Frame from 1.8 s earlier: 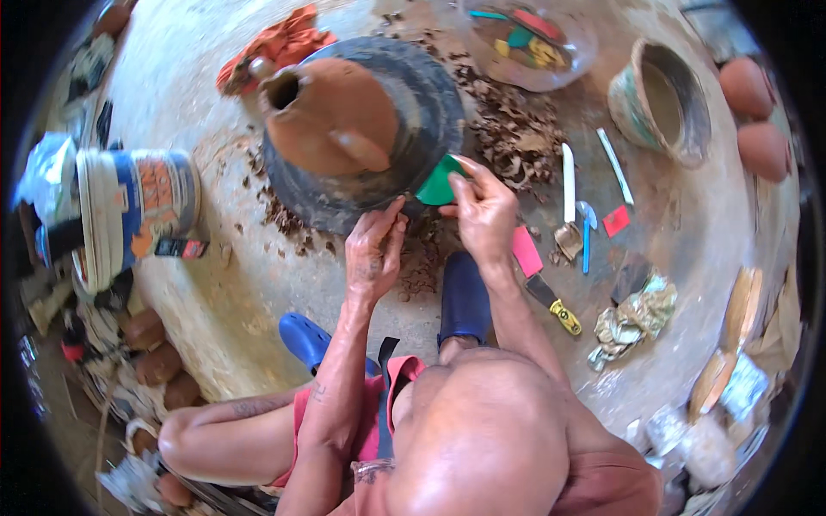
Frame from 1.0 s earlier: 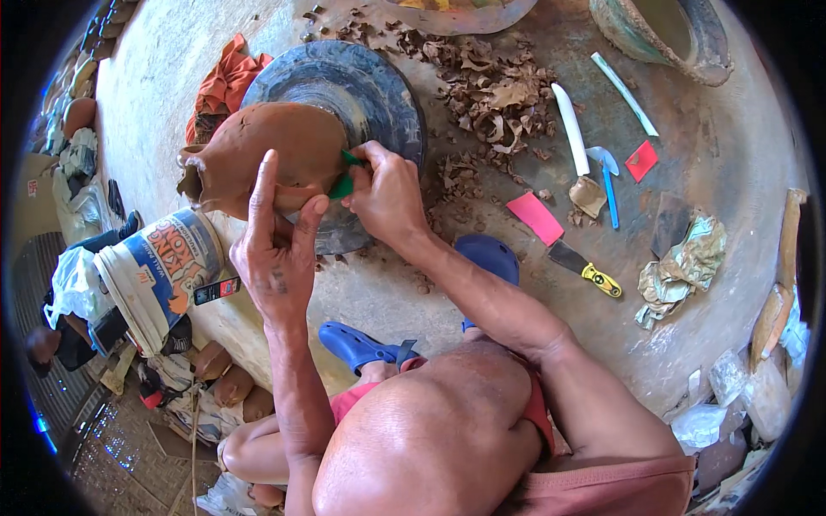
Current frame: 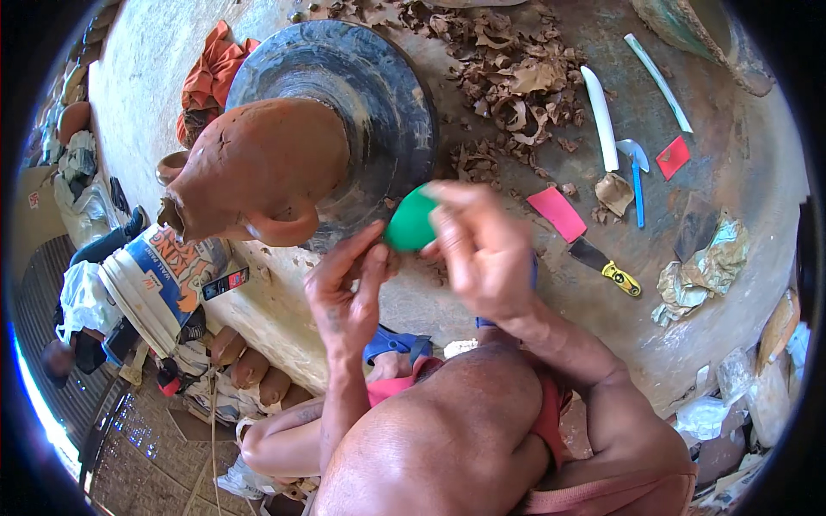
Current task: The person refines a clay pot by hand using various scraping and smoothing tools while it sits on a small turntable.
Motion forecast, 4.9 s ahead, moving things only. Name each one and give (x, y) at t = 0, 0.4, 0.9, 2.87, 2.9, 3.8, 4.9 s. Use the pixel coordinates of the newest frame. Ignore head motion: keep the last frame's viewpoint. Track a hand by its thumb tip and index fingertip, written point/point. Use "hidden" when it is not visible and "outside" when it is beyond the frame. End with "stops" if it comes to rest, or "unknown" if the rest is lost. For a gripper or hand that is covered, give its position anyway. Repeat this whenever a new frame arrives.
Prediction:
green plastic scraper: (412, 221) (390, 174) (344, 185) (349, 188) (347, 188) (340, 186) (384, 193)
left hand: (382, 250)/(379, 224) (393, 278)/(373, 253) (320, 239)/(264, 204) (314, 250)/(234, 210) (314, 247)/(240, 205) (310, 223)/(257, 180) (346, 272)/(342, 255)
right hand: (443, 210)/(434, 190) (407, 165)/(408, 151) (358, 174)/(358, 164) (368, 181)/(372, 173) (365, 181)/(369, 172) (355, 179)/(357, 167) (399, 188)/(392, 167)

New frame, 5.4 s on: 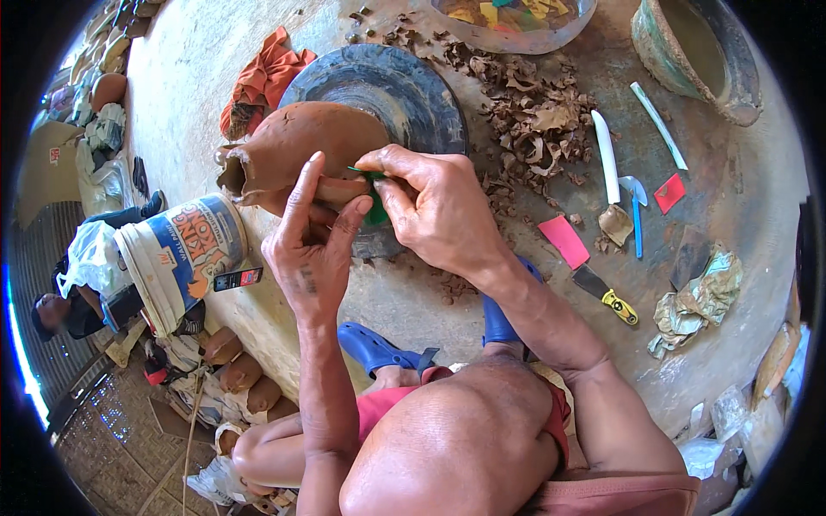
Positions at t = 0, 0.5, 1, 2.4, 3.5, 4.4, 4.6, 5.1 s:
two-handled clay pot: (307, 150) (301, 157) (301, 157) (273, 144) (263, 146) (275, 155) (265, 149) (282, 174)
green plastic scraper: (374, 203) (351, 235) (384, 206) (288, 176) (286, 188) (298, 151) (287, 170) (321, 172)
left hand: (355, 203)/(314, 155) (331, 229)/(337, 203) (453, 264)/(460, 245) (275, 153)/(279, 146) (270, 162)/(272, 146) (269, 165)/(277, 157) (269, 164)/(275, 151) (337, 240)/(337, 243)
right hand: (379, 184)/(365, 163) (378, 196)/(351, 174) (403, 191)/(402, 178) (289, 143)/(286, 144) (289, 153)/(286, 149) (287, 120)/(305, 122) (277, 133)/(283, 131) (326, 133)/(336, 124)

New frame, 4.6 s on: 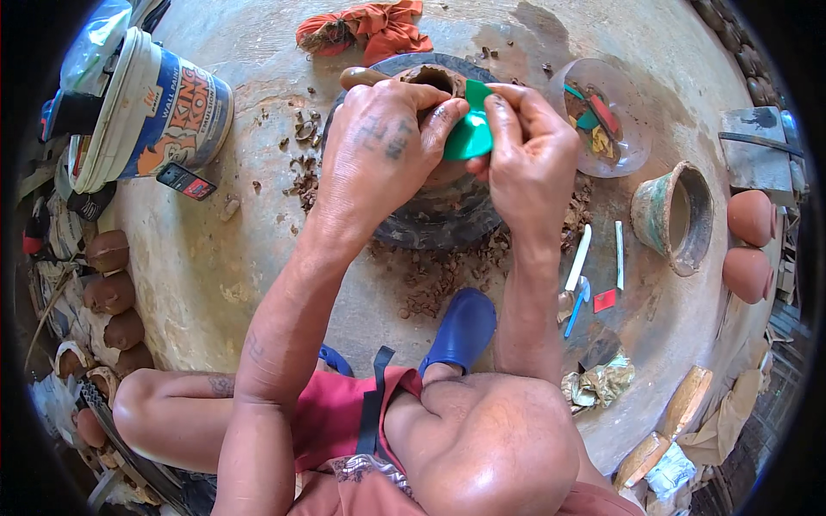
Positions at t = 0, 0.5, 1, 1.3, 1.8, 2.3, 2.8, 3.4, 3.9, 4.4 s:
two-handled clay pot: (432, 88) (424, 117) (434, 87) (430, 124) stops
round dark turntable: (426, 174) (426, 174) (426, 174) (426, 174) (426, 174) (430, 155) (428, 150) (416, 150) (425, 153) (434, 152)
green plastic scraper: (470, 125) (480, 148) (460, 122) (465, 168) (556, 263) (530, 263) (567, 275) (589, 279) (597, 272) (597, 272)
yellow-handled putty knife: (533, 355) (533, 355) (533, 355) (533, 355) (533, 355) (533, 355) (533, 355) (533, 355) (529, 355) (636, 275)
left hand: (459, 107)/(448, 99) (452, 206)/(432, 207) (452, 110)/(443, 96) (465, 143)/(457, 121) (459, 248)/(458, 231) (461, 249)/(462, 206) (360, 179)/(337, 147) (322, 175)/(321, 151) (263, 230)/(275, 207) (340, 161)/(326, 141)
right hand: (490, 97)/(478, 96) (506, 129)/(505, 127) (473, 102)/(467, 112) (494, 152)/(486, 141) (568, 254)/(567, 248) (543, 255)/(542, 250) (576, 267)/(575, 265) (597, 284)/(595, 274) (523, 365)/(530, 355) (637, 289)/(636, 253)

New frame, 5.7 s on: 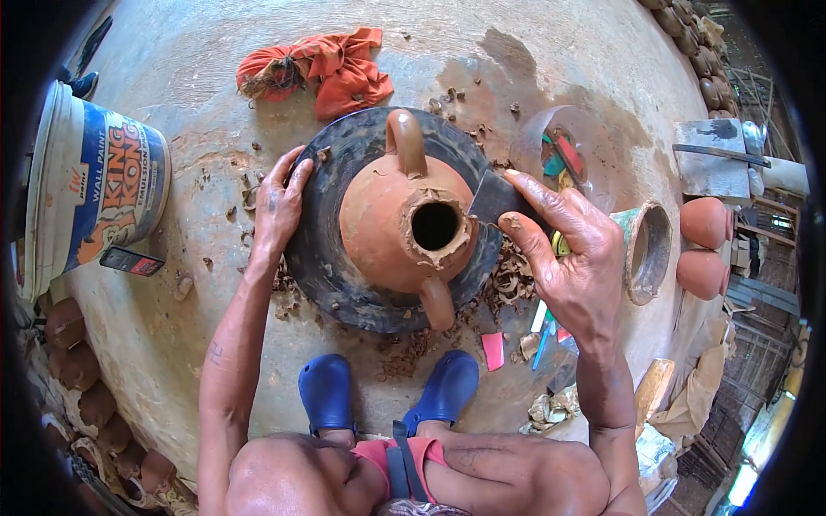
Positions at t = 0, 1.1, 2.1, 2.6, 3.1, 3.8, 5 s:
two-handled clay pot: (409, 222) (409, 222) (409, 222) (409, 222) (409, 222) (411, 225) (428, 232)
yellow-handled putty knife: (523, 217) (517, 232) (514, 246) (511, 254) (519, 252) (510, 240) (509, 257)
left hand: (309, 161)/(304, 148) (330, 290)/(317, 274) (333, 295)/(324, 284) (349, 306)/(346, 307) (295, 259)/(304, 261) (405, 254)/(442, 122) (448, 242)/(414, 133)
right hand: (504, 224)/(516, 176) (499, 233)/(512, 189) (499, 238)/(507, 195) (498, 241)/(507, 197) (500, 239)/(509, 197) (500, 224)/(502, 188) (498, 243)/(506, 203)

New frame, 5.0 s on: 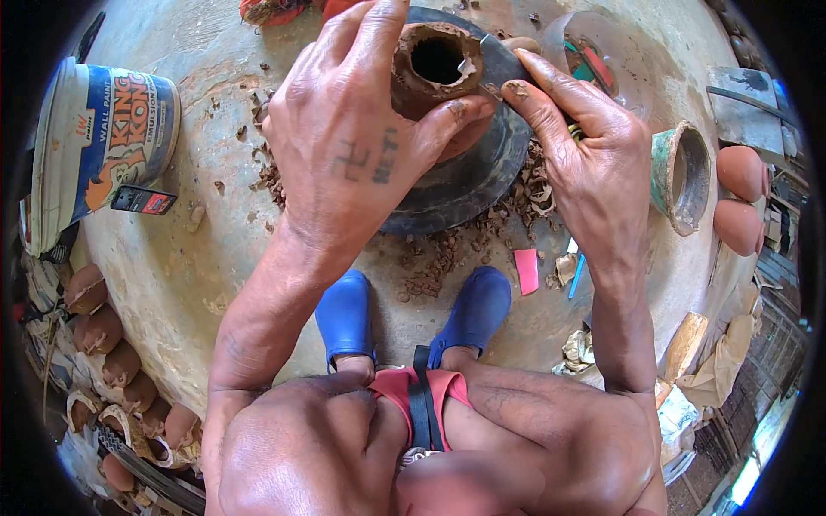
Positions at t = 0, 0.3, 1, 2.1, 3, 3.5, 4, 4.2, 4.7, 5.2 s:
two-handled clay pot: (436, 88) (428, 89) (434, 81) (409, 77) (441, 71) (401, 79) (436, 82) (432, 80) (423, 79) (429, 82)
yellow-handled putty knife: (529, 88) (527, 85) (524, 92) (657, 128) (638, 166) (561, 256) (552, 310) (547, 316) (537, 324) (537, 319)
left hand: (461, 98)/outside (456, 121)/outside (480, 108)/(411, 4) (421, 125)/outside (473, 113)/(404, 7) (450, 115)/(359, 11) (457, 122)/outside (454, 121)/outside (439, 110)/(330, 7) (430, 110)/(356, 1)
right hand: (518, 95)/(523, 58) (514, 94)/(520, 56) (516, 102)/(525, 63) (646, 135)/(652, 110) (621, 171)/(630, 143) (548, 266)/(567, 254) (536, 311)/(558, 308) (532, 319)/(553, 317) (525, 319)/(545, 315) (579, 279)/(582, 275)

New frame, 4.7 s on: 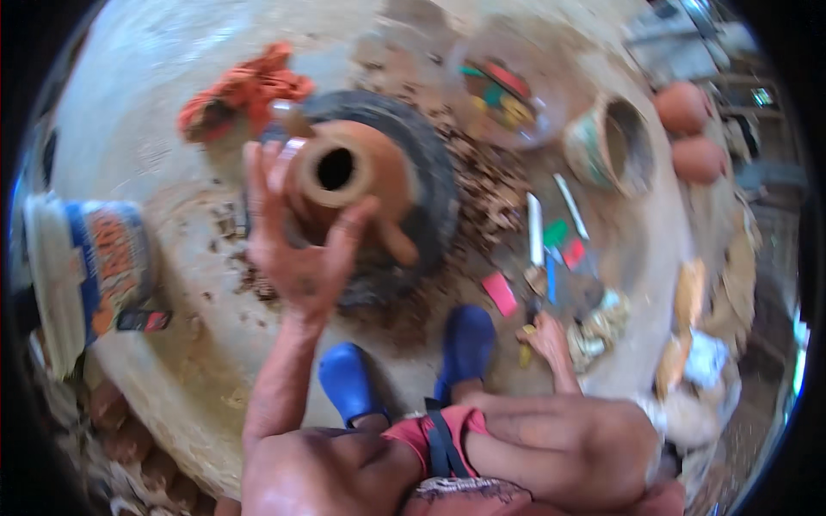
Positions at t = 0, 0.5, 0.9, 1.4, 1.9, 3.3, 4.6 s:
two-handled clay pot: (346, 183) (352, 182) (349, 187) (360, 183) (366, 176) (364, 184) (356, 188)
blue toothbrush-handle carving tool: (551, 277) (551, 277) (560, 286) (580, 234) (510, 172) (282, 156) (349, 142)
left hand: (368, 201)/(254, 144) (362, 202)/(273, 130) (378, 211)/(286, 120) (391, 206)/(303, 128) (403, 200)/(322, 143) (397, 215)/(329, 138) (393, 234)/(347, 128)
right hand: (518, 335)/(537, 326) (557, 282)/(559, 278) (561, 291)/(567, 277) (586, 243)/(578, 224) (581, 157)/(591, 144) (399, 133)/(399, 125) (385, 115)/(383, 108)

